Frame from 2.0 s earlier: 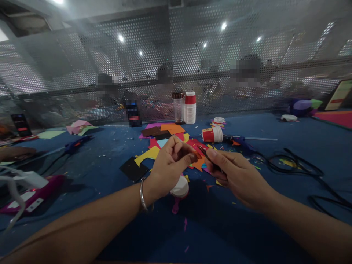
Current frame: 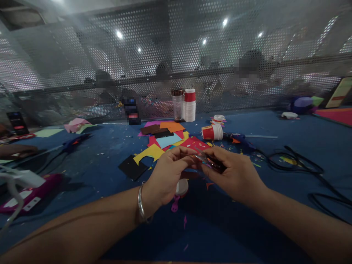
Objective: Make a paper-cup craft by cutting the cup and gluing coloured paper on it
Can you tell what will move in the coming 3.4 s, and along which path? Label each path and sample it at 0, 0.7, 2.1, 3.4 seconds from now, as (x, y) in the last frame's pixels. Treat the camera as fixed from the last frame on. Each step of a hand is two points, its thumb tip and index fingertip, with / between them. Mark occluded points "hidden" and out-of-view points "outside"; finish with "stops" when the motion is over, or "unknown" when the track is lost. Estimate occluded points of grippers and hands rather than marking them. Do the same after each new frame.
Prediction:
small orange paper piece: (196, 159) (187, 148) (195, 153) (195, 153)
left hand: (197, 162)/(195, 155) (189, 144)/(184, 141) (194, 149)/(189, 147) (195, 150)/(190, 147)
right hand: (201, 164)/(198, 162) (202, 151)/(209, 166) (199, 155)/(216, 170) (201, 155)/(220, 169)

